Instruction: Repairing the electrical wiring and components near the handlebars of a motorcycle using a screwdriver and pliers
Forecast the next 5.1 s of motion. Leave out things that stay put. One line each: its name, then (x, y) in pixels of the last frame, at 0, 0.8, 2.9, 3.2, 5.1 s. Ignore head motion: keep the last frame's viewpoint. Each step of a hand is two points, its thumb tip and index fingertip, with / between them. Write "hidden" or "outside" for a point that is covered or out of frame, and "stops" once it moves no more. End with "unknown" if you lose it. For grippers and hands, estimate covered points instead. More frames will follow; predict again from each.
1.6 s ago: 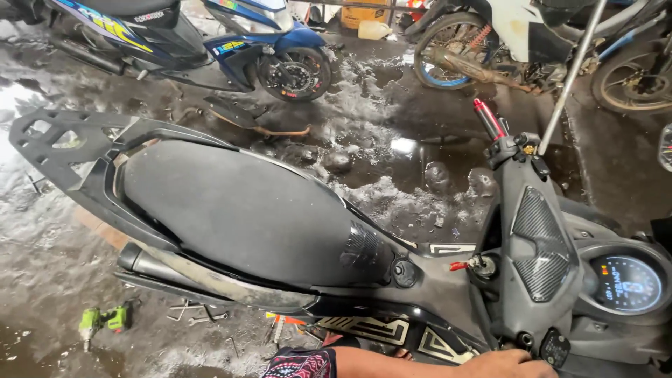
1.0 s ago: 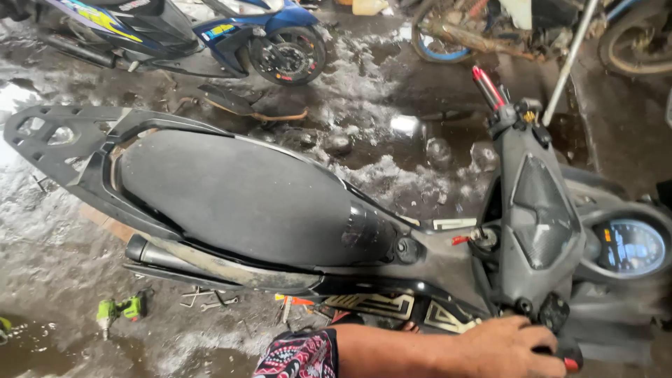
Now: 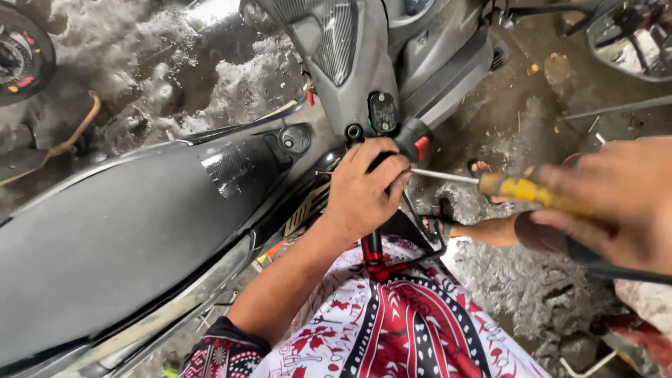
yellow-handled screwdriver: (514, 188) (530, 182) (521, 180) (524, 170) (536, 175)
dirty gray rag: hidden (584, 225) (606, 261) (608, 267) (632, 266)
right hand: (538, 221)/(539, 178) (581, 197)/(581, 151) (583, 186)/(579, 187) (567, 206)/(514, 218) (593, 187)/(567, 164)

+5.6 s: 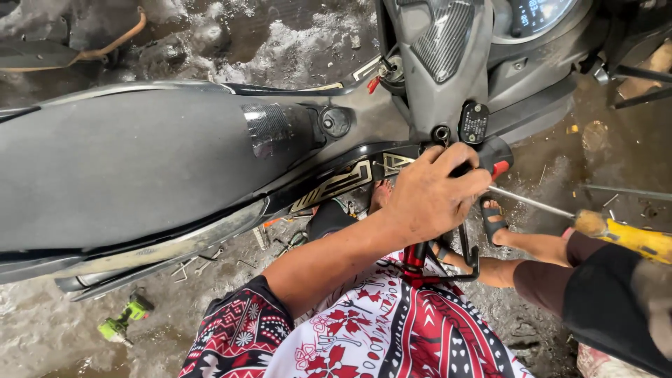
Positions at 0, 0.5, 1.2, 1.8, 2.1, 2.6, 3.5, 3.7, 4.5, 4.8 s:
yellow-handled screwdriver: (593, 225) (588, 223) (580, 231) (640, 215) (604, 220) (610, 212) (638, 221) (636, 214) (630, 198) (610, 199)
dirty gray rag: (653, 292) (655, 309) (660, 340) (603, 261) (585, 259) (592, 259) (645, 271) (465, 247) (455, 192) hidden
black handlebar switch housing with orange button: (461, 170) (464, 173) (458, 169) (466, 169) (453, 174) (453, 174) (453, 174) (453, 174) (464, 181) (471, 179)
ignition key with red tag: (378, 79) (378, 79) (378, 79) (378, 79) (378, 79) (395, 59) (445, 102) hidden hidden hidden
left hand: (479, 183)/(477, 189) (480, 192)/(495, 181) (480, 182)/(487, 184) (507, 191)/(500, 177) (394, 160)/(393, 144) (401, 62)/(390, 47) (616, 319)/(641, 284) (483, 250)/(507, 232) (470, 192)/(461, 151) (497, 174)/(475, 152)
right hand: (628, 268)/(637, 218) (621, 269)/(645, 204) outside/(655, 250) outside outside/(670, 221) outside/(644, 224) outside outside outside outside

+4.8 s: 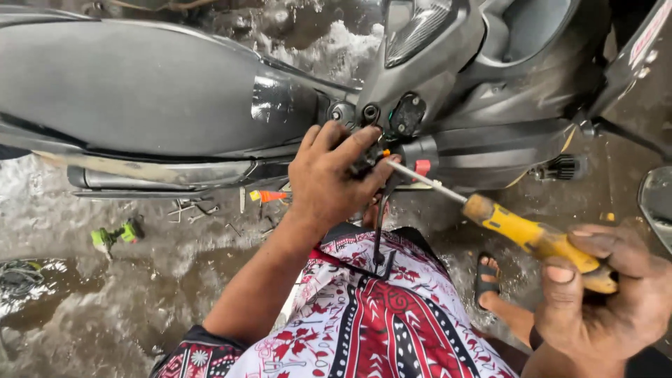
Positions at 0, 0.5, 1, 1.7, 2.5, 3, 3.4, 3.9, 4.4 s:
yellow-handled screwdriver: (497, 218) (486, 216) (484, 214) (484, 220) (483, 220) (487, 210) (483, 214) (491, 211) (484, 215)
right hand: (559, 264)/(583, 241) (535, 261)/(576, 240) (548, 261)/(575, 234) (526, 272)/(547, 229) (514, 294)/(549, 204) (516, 276)/(552, 193) (496, 293)/(508, 238) (514, 269)/(513, 225) (515, 270)/(519, 220)

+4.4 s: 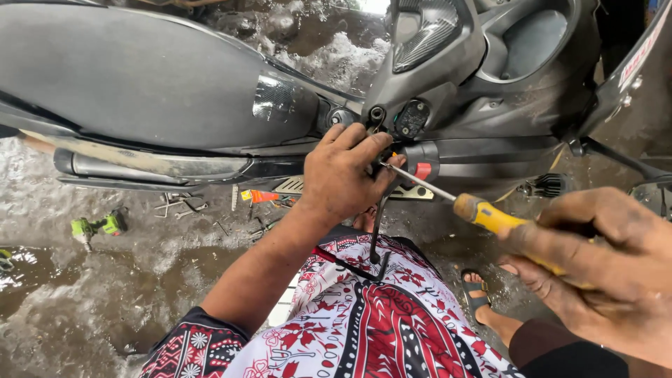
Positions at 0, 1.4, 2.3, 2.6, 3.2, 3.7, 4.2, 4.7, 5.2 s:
yellow-handled screwdriver: (485, 215) (490, 199) (561, 192) (523, 198) (535, 227) (446, 196) (425, 176) (432, 167) (441, 164)
dirty gray rag: hidden hidden hidden (335, 171) (320, 177) (323, 174) (323, 174) (320, 171) (324, 175)
black handlebar switch housing with orange button: (378, 162) (378, 159) (375, 159) (369, 153) (360, 114) (348, 117) (351, 118) (353, 119) (356, 129)
left hand: (402, 155)/(390, 139) (400, 155)/(388, 138) (382, 149)/(380, 140) (320, 125)/(332, 106) (359, 106)/(363, 117) (337, 88)/(350, 101) (341, 89)/(363, 102) (353, 88)/(381, 119) (352, 98)/(380, 120)
right hand: (512, 268)/(518, 221) (538, 265)/(544, 175) (624, 240)/(632, 198) (582, 219)/(603, 215) (623, 224)/(610, 213) (493, 234)/(504, 229) (456, 206)/(471, 204) (463, 185)/(479, 182) (457, 194)/(472, 175)

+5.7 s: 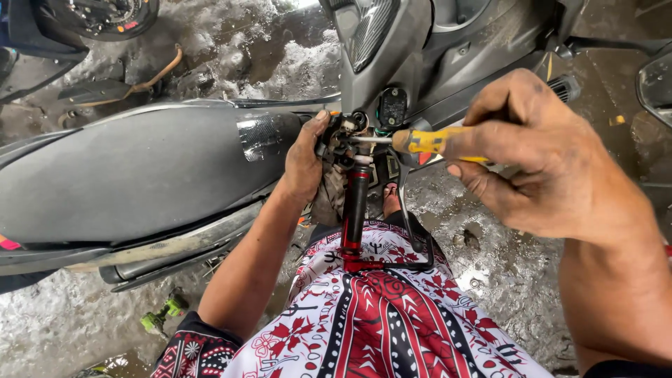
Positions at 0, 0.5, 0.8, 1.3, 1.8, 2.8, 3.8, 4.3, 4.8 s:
yellow-handled screwdriver: (424, 142) (423, 137) (416, 134) (407, 132) (414, 133) (432, 146) (328, 167) (341, 172) (376, 130)
black handlebar switch housing with orange button: (337, 140) (335, 138) (333, 135) (332, 133) (330, 134) (332, 134) (345, 128) (336, 131) (323, 133)
left hand: (324, 112)/(364, 124) (322, 109)/(360, 124) (318, 109)/(354, 118) (320, 109)/(348, 118) (318, 107)/(345, 110) (318, 110)/(341, 114) (349, 152)/(349, 101) (334, 106)/(355, 102) (322, 101)/(345, 123)
right hand: (451, 170)/(447, 142) (458, 147)/(470, 121) (440, 164)/(453, 102) (445, 144)/(450, 91) (440, 169)/(440, 101) (457, 174)/(462, 142) (366, 155)/(358, 140) (368, 154)/(336, 127) (348, 132)/(343, 121)

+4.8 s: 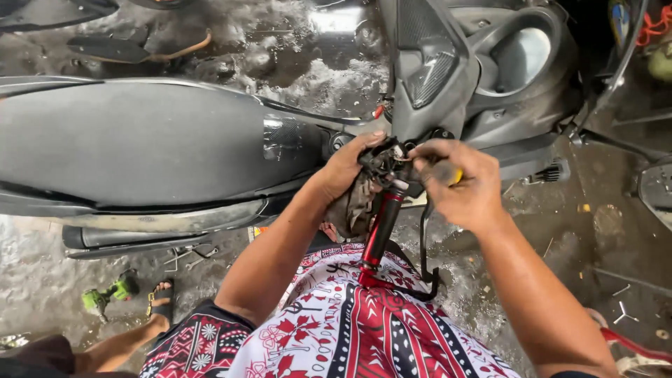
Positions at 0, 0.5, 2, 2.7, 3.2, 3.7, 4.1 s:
yellow-handled screwdriver: (439, 170) (381, 143) hidden hidden (463, 139) (457, 156) (489, 133)
black handlebar switch housing with orange button: (380, 160) (379, 162) hidden hidden (410, 157) (409, 165) (397, 146)
left hand: (381, 131)/(394, 156) (378, 128)/(393, 155) (340, 217)/(338, 223) (338, 202)/(338, 204) (314, 186)/(316, 184) (411, 182)/(413, 143) (390, 127)/(396, 125)
right hand: (411, 166)/(413, 155) (390, 165)/(389, 125) unknown

